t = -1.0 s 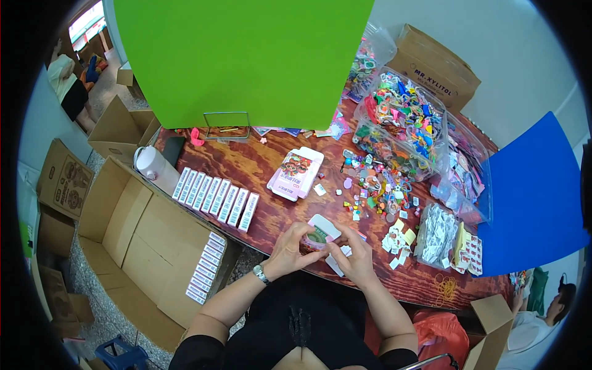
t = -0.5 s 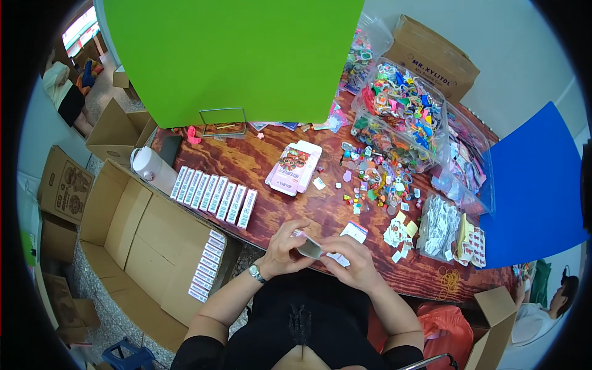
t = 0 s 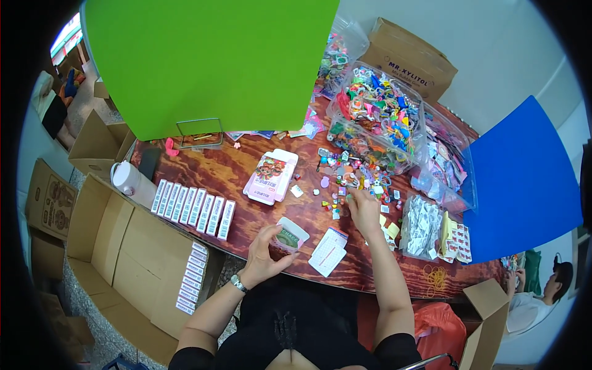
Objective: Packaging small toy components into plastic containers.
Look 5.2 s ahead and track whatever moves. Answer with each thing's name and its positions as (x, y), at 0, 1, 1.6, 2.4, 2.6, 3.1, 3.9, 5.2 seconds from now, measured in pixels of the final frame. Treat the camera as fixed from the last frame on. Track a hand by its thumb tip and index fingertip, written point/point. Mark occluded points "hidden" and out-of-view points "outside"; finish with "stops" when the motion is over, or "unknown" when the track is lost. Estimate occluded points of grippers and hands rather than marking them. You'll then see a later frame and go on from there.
small pink printed toy box: (288, 240) (289, 233) (290, 228) (291, 230) (294, 232) (290, 235) (288, 235) (270, 232)
tiny toy trinket: hidden (346, 171) (287, 219) hidden hidden hidden hidden hidden
left hand: (294, 256)/(278, 228) (298, 248)/(275, 212) (300, 242)/(274, 206) (301, 247)/(281, 217) (300, 247)/(285, 219) (301, 248)/(279, 216) (296, 248)/(269, 211) (272, 246)/(268, 216)
right hand: (346, 199)/(348, 191) (349, 177)/(354, 176) (293, 224)/(288, 213) (302, 239)/(299, 230) (300, 239)/(296, 228) (309, 234)/(305, 227) (302, 236)/(298, 227) (282, 230)/(276, 216)

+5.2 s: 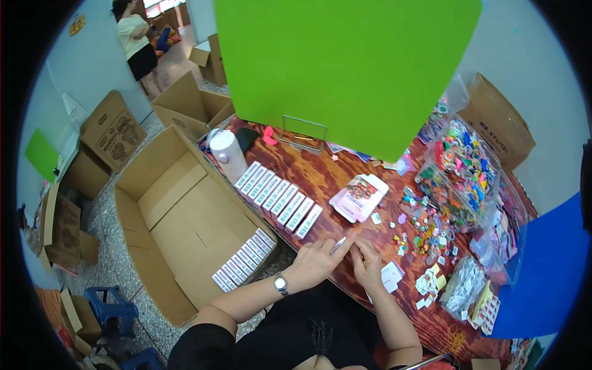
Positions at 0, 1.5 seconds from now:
small pink printed toy box: (339, 246) (327, 225)
left hand: (335, 260)/(344, 232) (252, 185)/(250, 180)
right hand: (350, 249)/(349, 234) (326, 234)/(336, 215)

